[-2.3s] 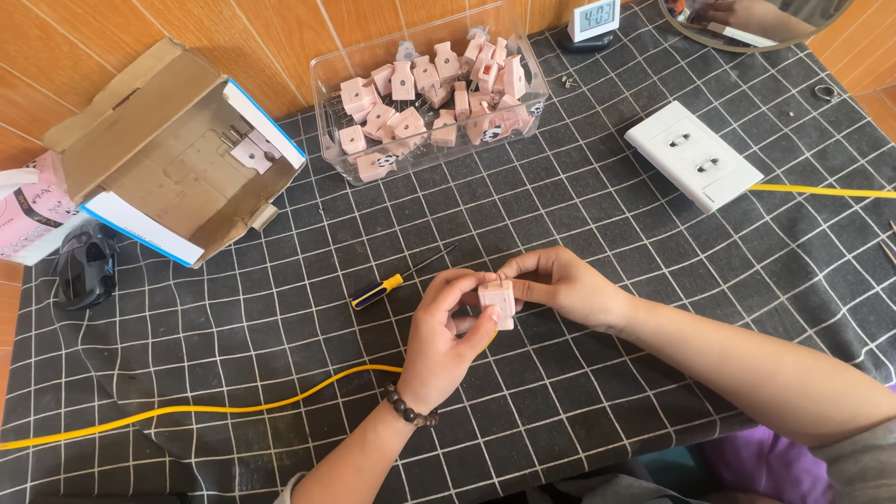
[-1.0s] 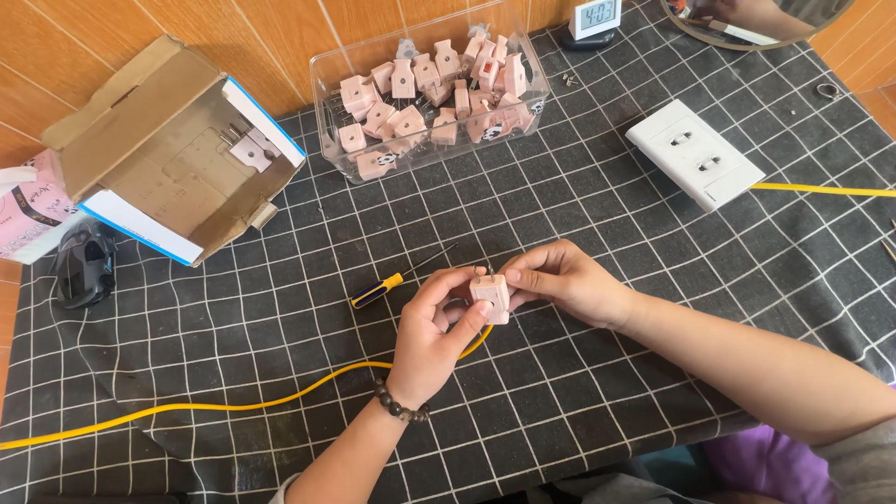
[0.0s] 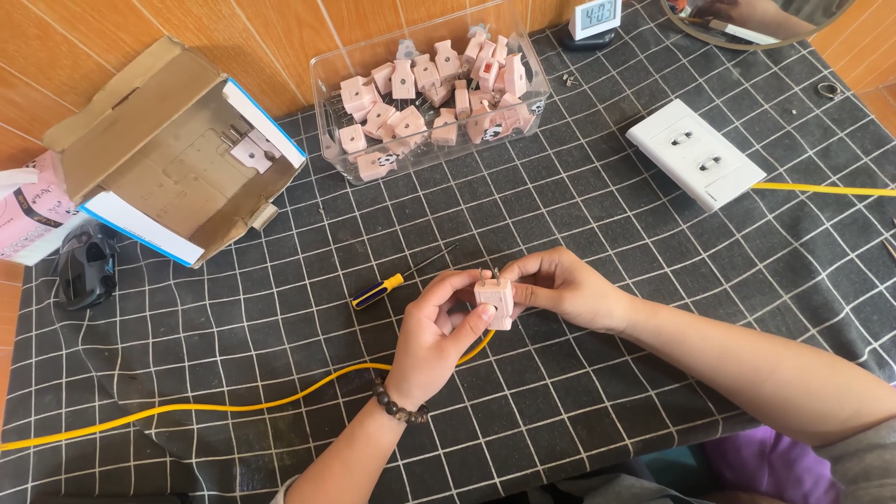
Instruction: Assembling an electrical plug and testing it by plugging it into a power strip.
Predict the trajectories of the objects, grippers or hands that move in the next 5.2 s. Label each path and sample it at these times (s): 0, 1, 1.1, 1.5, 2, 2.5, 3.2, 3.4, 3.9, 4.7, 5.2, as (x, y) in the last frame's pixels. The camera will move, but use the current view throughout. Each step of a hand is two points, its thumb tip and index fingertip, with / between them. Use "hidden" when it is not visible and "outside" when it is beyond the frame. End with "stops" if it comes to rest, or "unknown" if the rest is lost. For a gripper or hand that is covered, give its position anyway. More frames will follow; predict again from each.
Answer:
pink plug with yellow cord: (494, 301) (515, 248) (518, 236) (520, 228) (514, 235) (509, 236) (506, 238) stops
yellow and blue screwdriver: (392, 281) (399, 281) (408, 275) (446, 285) (443, 290) (451, 285) (449, 284) (456, 286) (448, 287) stops
left hand: (494, 308)/(489, 275) (391, 300)/(398, 263) (402, 289)/(408, 262) (446, 300)/(441, 280) (437, 296)/(435, 287) (458, 303)/(444, 273) (445, 297)/(444, 276) (453, 299)/(462, 296) (451, 298)/(437, 267) (447, 296)/(433, 269) (443, 295)/(439, 280)
right hand: (500, 291)/(491, 299) (506, 272)/(515, 262) (510, 259)/(517, 250) (519, 248)/(524, 240) (511, 260)/(520, 248) (507, 255)/(512, 244) (503, 257)/(509, 248) (500, 259)/(505, 249) (502, 259)/(508, 250) stops

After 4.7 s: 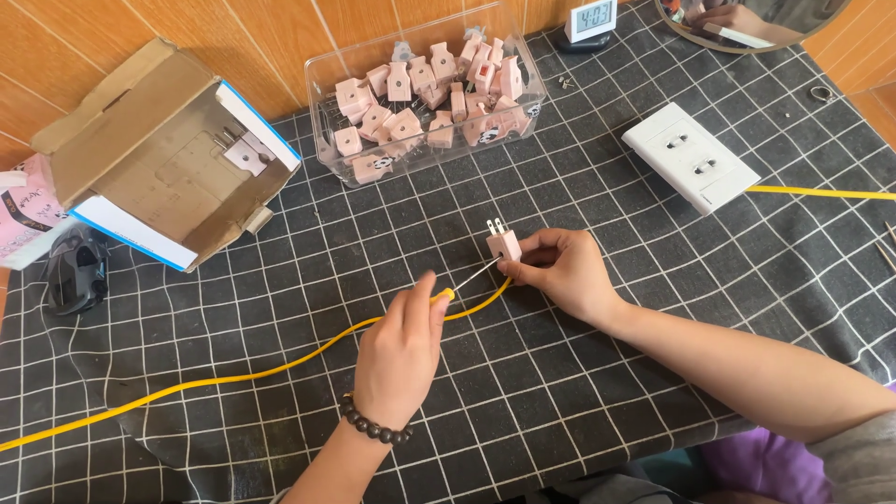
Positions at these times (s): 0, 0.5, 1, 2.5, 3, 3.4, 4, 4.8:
pink plug with yellow cord: (504, 248) (504, 247) (503, 248) (527, 215) (528, 217) (523, 228) (513, 244) (516, 260)
yellow and blue screwdriver: (445, 295) (445, 295) (447, 291) (449, 291) (465, 306) (468, 314) (457, 293) (414, 266)
left hand: (447, 304)/(433, 277) (444, 304)/(439, 287) (440, 302)/(454, 292) (454, 305)/(454, 283) (455, 309)/(491, 326) (456, 310)/(495, 343) (450, 303)/(461, 286) (408, 286)/(414, 260)
right hand: (501, 267)/(509, 262) (501, 268)/(509, 261) (501, 268)/(508, 261) (525, 237)/(527, 225) (525, 243)/(524, 225) (523, 253)/(534, 240) (510, 262)/(522, 257) (508, 260)/(502, 252)

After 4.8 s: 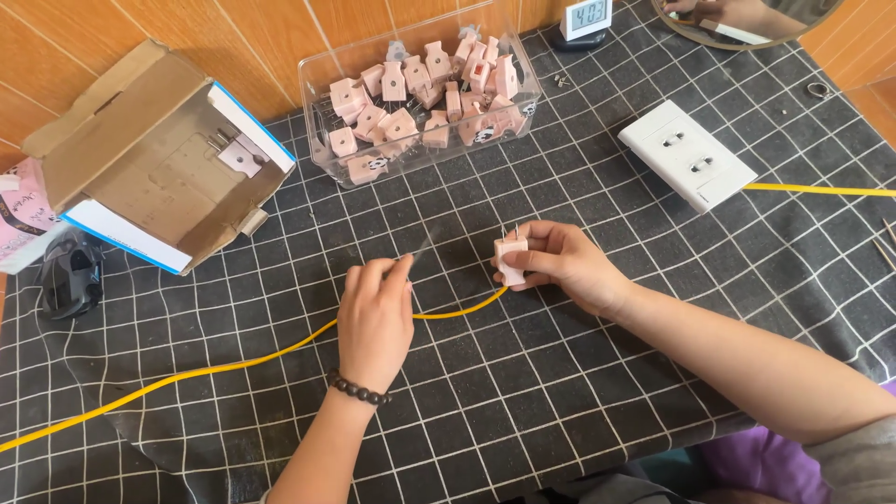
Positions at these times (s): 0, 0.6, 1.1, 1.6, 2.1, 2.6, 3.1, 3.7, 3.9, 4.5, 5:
pink plug with yellow cord: (511, 259) (509, 266) (505, 252) (499, 270) (497, 274) (492, 277) (491, 306) (489, 301) (485, 308) stops
yellow and blue screwdriver: (409, 266) (388, 232) stops
left hand: (403, 286)/(409, 260) (513, 362)/(522, 338) (474, 310)/(475, 269) (446, 303)/(463, 292) (446, 303)/(460, 292) (456, 315)/(456, 277) (479, 340)/(467, 283) (428, 319)/(451, 318) (429, 312)/(438, 348) (441, 310)/(452, 356) (481, 338)/(479, 300)
right hand: (502, 259)/(497, 251) (508, 262)/(493, 242) (517, 245)/(497, 234) (508, 274)/(500, 254) (507, 280)/(499, 258) (499, 305)/(480, 251) (503, 294)/(486, 322) (503, 295)/(473, 304) (500, 315)/(480, 311) (492, 324)/(469, 320) (493, 301)/(476, 325)

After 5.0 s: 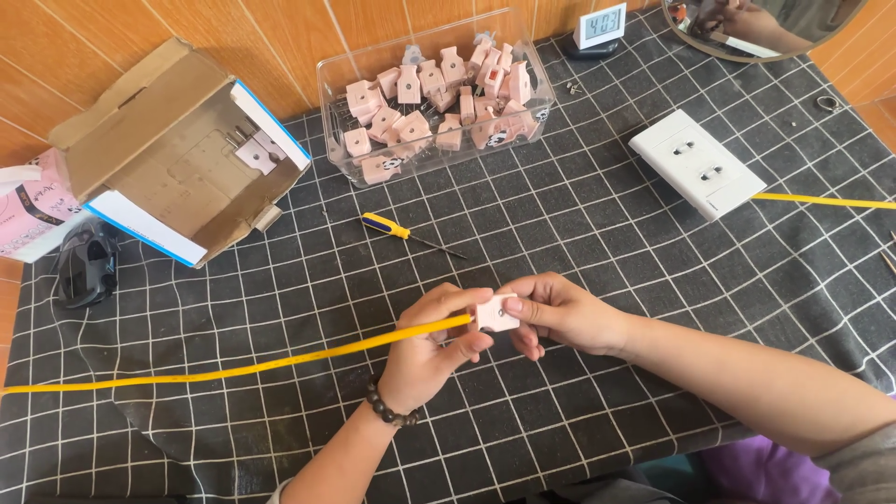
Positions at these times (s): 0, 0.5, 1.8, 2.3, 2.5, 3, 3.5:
pink plug with yellow cord: (497, 312) (482, 313) (468, 319) stops
white power strip: (697, 162) (697, 162) (503, 314) stops
left hand: (491, 335)/(490, 298) (482, 325)/(480, 293) (492, 325)/(483, 299) (484, 348)/(466, 285) (485, 358)/(457, 280) (481, 354)/(452, 274) (481, 352)/(464, 288)
right hand: (504, 300)/(486, 324) (620, 187)/(667, 119) (517, 358)/(481, 283) (523, 358)/(485, 270) (520, 359)/(483, 261) (516, 357)/(483, 261) (633, 470)/(646, 411)

